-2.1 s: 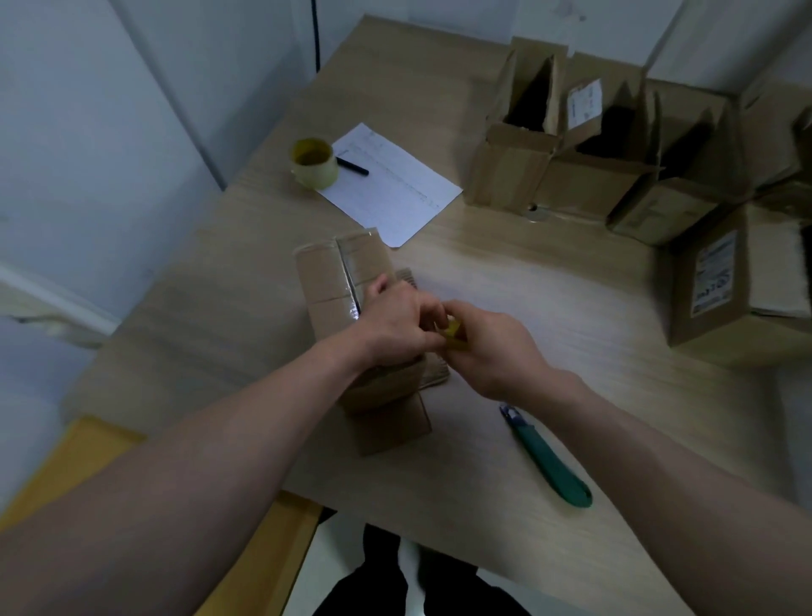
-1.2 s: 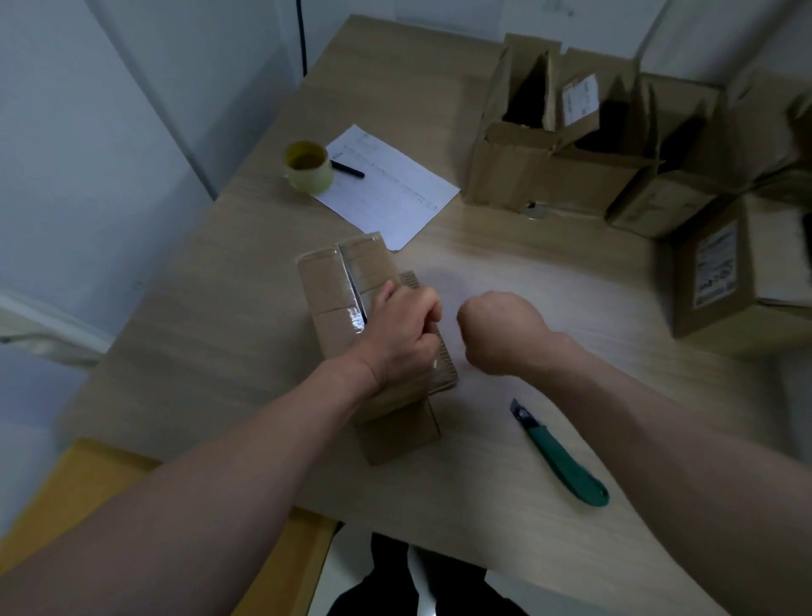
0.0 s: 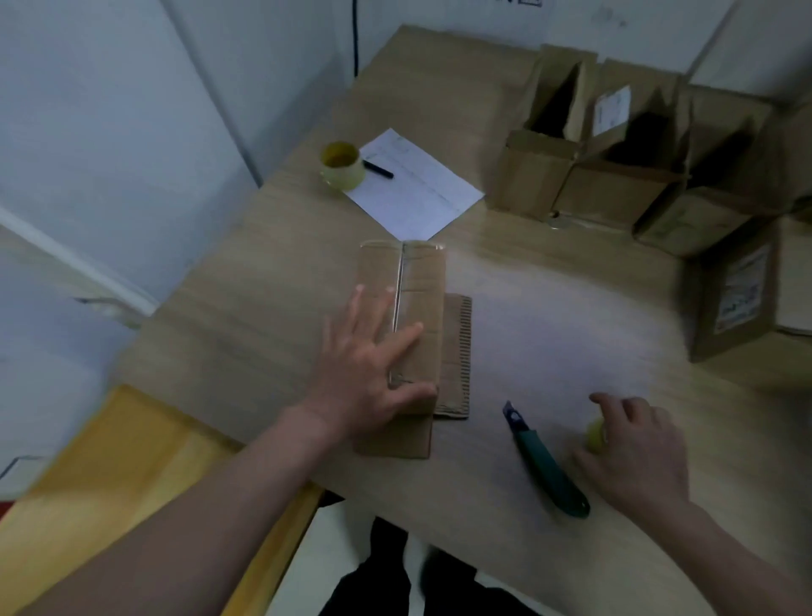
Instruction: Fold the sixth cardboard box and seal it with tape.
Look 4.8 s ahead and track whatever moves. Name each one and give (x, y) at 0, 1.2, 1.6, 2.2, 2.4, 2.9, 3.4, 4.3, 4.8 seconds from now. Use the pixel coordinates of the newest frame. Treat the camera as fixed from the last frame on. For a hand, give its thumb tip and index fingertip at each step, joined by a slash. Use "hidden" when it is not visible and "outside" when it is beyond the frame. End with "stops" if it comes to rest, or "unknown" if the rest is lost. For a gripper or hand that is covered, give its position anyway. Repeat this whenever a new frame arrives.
small brown cardboard box with side label: (403, 340) (388, 316) (387, 318) (394, 321) (391, 318) (381, 330) (288, 170) (381, 296) (518, 237)
thin yellowish roll of clear tape: (596, 436) hidden hidden hidden hidden hidden hidden (629, 439) (629, 439)
left hand: (434, 381)/(418, 325) (379, 342)/(379, 318) (378, 327)/(378, 299) (378, 242)/(375, 257) (418, 305)/(370, 263) (404, 335)/(346, 292) (220, 158)/(285, 192) (383, 343)/(360, 278) (452, 273)/(455, 280)
right hand: (572, 445)/(594, 399) (392, 261)/(413, 218) (430, 235)/(429, 257) (432, 238)/(428, 257) (438, 234)/(436, 251) (430, 235)/(425, 250) (465, 131)/(415, 174) (438, 300)/(436, 299) (566, 253)/(562, 247)

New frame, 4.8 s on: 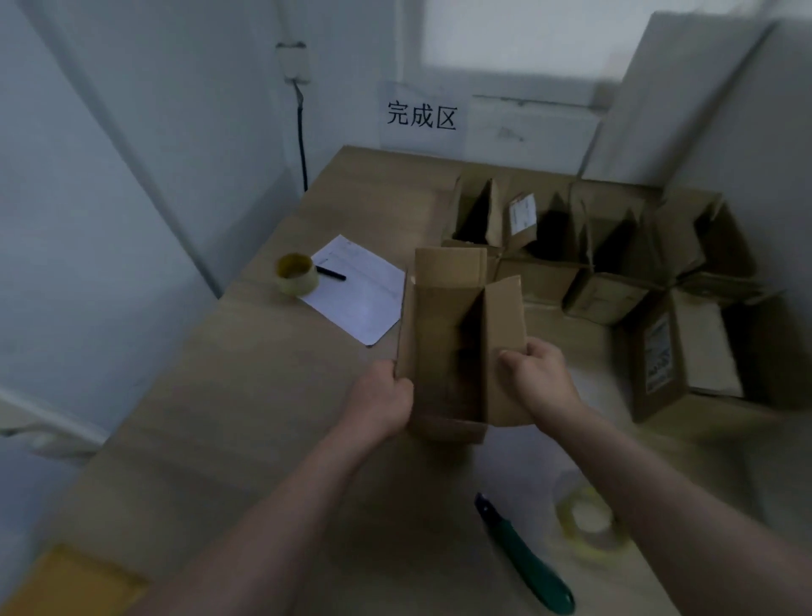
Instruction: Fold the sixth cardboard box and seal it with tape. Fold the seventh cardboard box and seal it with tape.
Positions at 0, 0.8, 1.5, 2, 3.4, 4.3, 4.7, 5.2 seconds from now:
small brown cardboard box with side label: (457, 349) (620, 341) (613, 349) stops
left hand: (405, 380)/(410, 386) (592, 336)/(595, 340) (473, 334)/(456, 328) outside unknown
right hand: (504, 349)/(501, 341) (680, 338)/(686, 307) (520, 312)/(518, 274) (122, 577)/(113, 511) unknown

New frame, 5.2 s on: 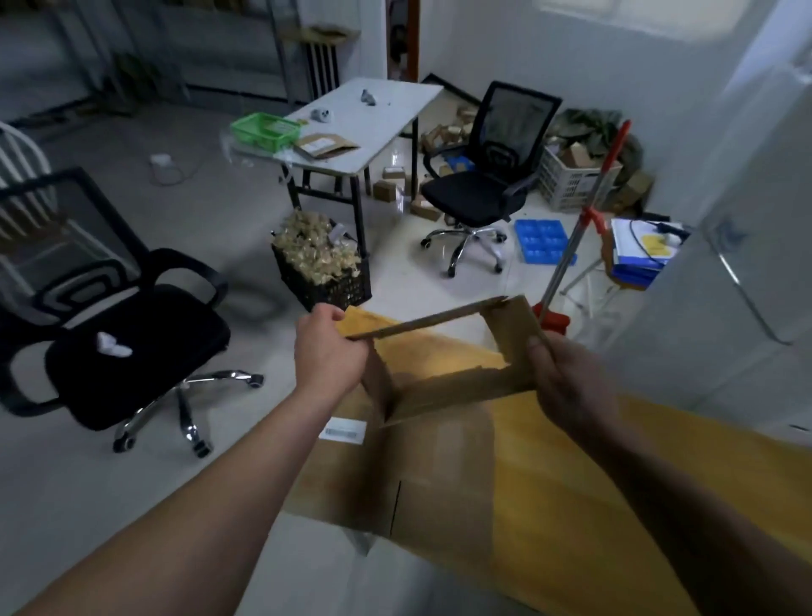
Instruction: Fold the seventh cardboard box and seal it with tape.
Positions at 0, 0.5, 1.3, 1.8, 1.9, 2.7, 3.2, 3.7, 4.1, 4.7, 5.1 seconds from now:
brown cardboard box with printed oval logo: (444, 359) (564, 423) (551, 422) (538, 427) (542, 428) (794, 551) outside outside outside outside outside
left hand: (362, 337)/(348, 317) (504, 356)/(480, 363) (521, 388)/(493, 364) (501, 380)/(506, 386) (498, 368)/(503, 385) (691, 451)/(701, 449) outside outside outside outside outside
right hand: (533, 334)/(519, 359) (619, 441)/(629, 415) (607, 432)/(623, 414) (604, 420)/(601, 392) (614, 412)/(600, 392) outside outside outside outside outside outside

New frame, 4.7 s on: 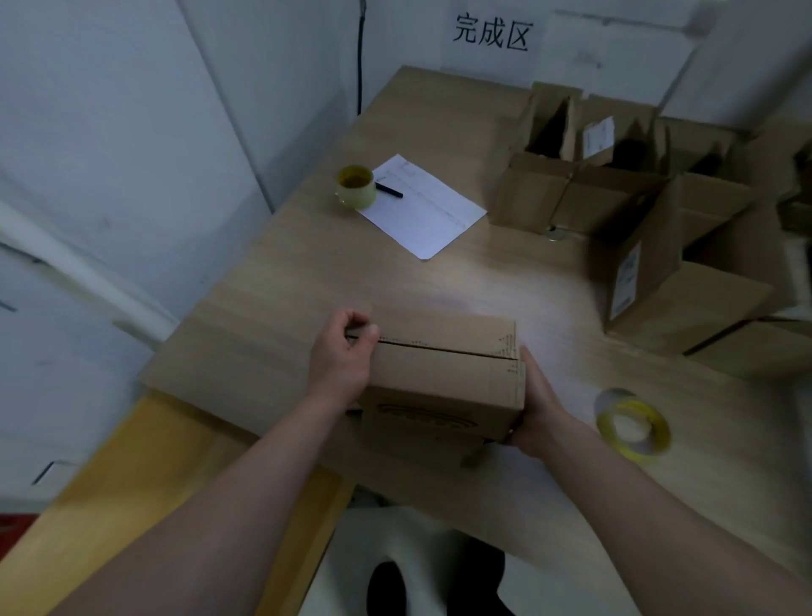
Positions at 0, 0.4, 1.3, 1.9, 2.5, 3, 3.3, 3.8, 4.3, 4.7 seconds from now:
brown cardboard box with printed oval logo: (440, 378) (457, 395) (460, 397) (462, 397) (444, 403) (437, 407) (437, 407) (437, 407) (437, 407) (437, 398)
thin yellowish roll of clear tape: (633, 425) (633, 425) (633, 425) (640, 405) (468, 362) (471, 366) (471, 363) (470, 356) (442, 362) (441, 362)
left hand: (372, 324)/(369, 320) (394, 347)/(389, 344) (457, 369)/(429, 354) (451, 368)/(430, 363) (405, 355)/(422, 345) (464, 344)/(475, 343) (466, 342)/(469, 343) (379, 327)/(386, 338) (360, 356)/(365, 364) (364, 346)/(352, 322)
right hand: (502, 337)/(468, 362) (515, 366)/(489, 377) (508, 342)/(510, 353) (642, 419)/(646, 421) (478, 370)/(481, 391) (474, 366)/(477, 384) (470, 364)/(473, 376) (496, 360)/(499, 349) (459, 364)/(461, 357) (460, 365)/(460, 358)

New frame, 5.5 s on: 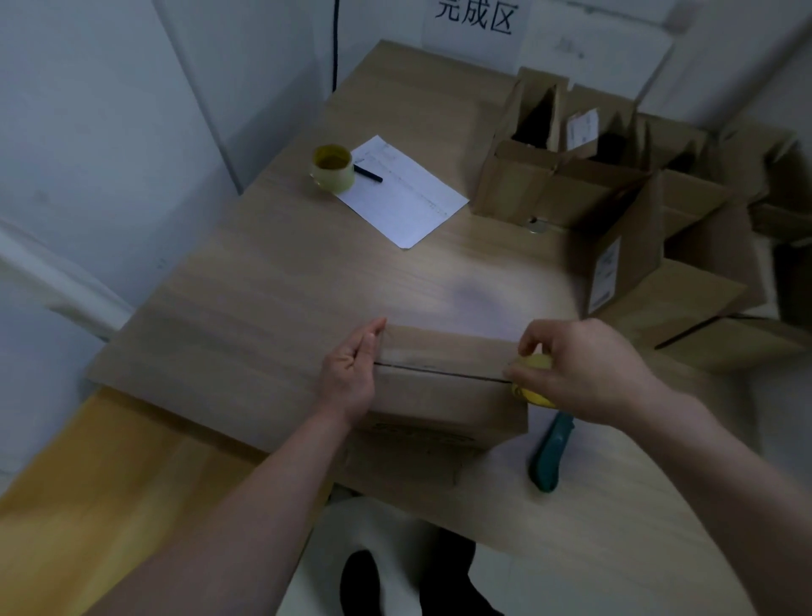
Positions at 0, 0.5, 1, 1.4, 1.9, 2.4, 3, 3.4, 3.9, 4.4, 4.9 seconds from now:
brown cardboard box with printed oval logo: (441, 391) (445, 390) (442, 389) (441, 369) (456, 342) (474, 330) (476, 338) (497, 333) stops
thin yellowish roll of clear tape: (538, 382) (555, 403) (537, 421) (523, 434) (506, 450) (481, 442) (467, 444) (465, 432) (466, 433) (463, 441) (466, 446)
green utility knife: (552, 448) (552, 448) (552, 448) (552, 448) (552, 448) (552, 448) (552, 448) (562, 451) (590, 434) (519, 433) (516, 428)
left hand: (369, 330)/(383, 313) (370, 332)/(383, 317) (402, 343)/(386, 306) (441, 369)/(419, 319) (463, 362)/(473, 309) (496, 428)/(466, 414) (475, 419)/(482, 416) (478, 404)/(477, 403) (479, 403)/(480, 402) (475, 405)/(473, 404) (479, 402)/(476, 409)
right hand: (501, 363)/(521, 351) (529, 373)/(540, 359) (476, 366)/(477, 324) (479, 349)/(493, 318) (482, 354)/(496, 307) (493, 341)/(505, 304) (493, 342)/(505, 304) (550, 411)/(585, 393) (576, 434)/(569, 418) (515, 434)/(508, 416) (519, 430)/(511, 420)

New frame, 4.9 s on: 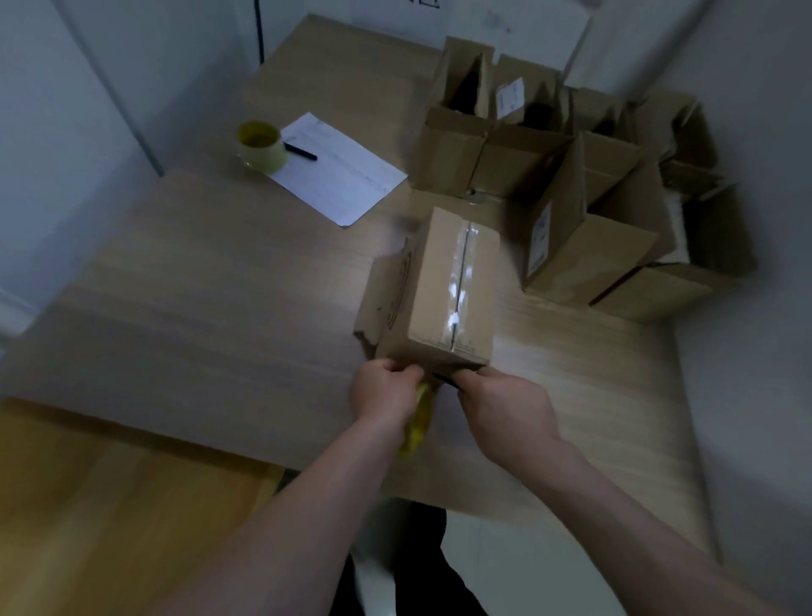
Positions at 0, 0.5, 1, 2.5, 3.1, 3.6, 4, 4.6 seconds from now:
thin yellowish roll of clear tape: (416, 414) (407, 424) (447, 416) (486, 425) (457, 446) (464, 441) (461, 430) (530, 384)
green utility knife: (454, 384) (520, 418) (581, 459) stops
left hand: (423, 367)/(420, 374) (420, 384)/(419, 387) (444, 392)/(452, 397) (403, 347)/(434, 301) (443, 416)/(442, 410) (454, 424)/(457, 421) (447, 407)/(450, 414) (423, 342)/(423, 351)
right hand: (463, 389)/(455, 381) (520, 428)/(522, 408) (452, 422)/(459, 384) (478, 389)/(483, 395) (443, 409)/(434, 423) (456, 411)/(451, 423) (455, 403)/(444, 407) (509, 384)/(514, 333)

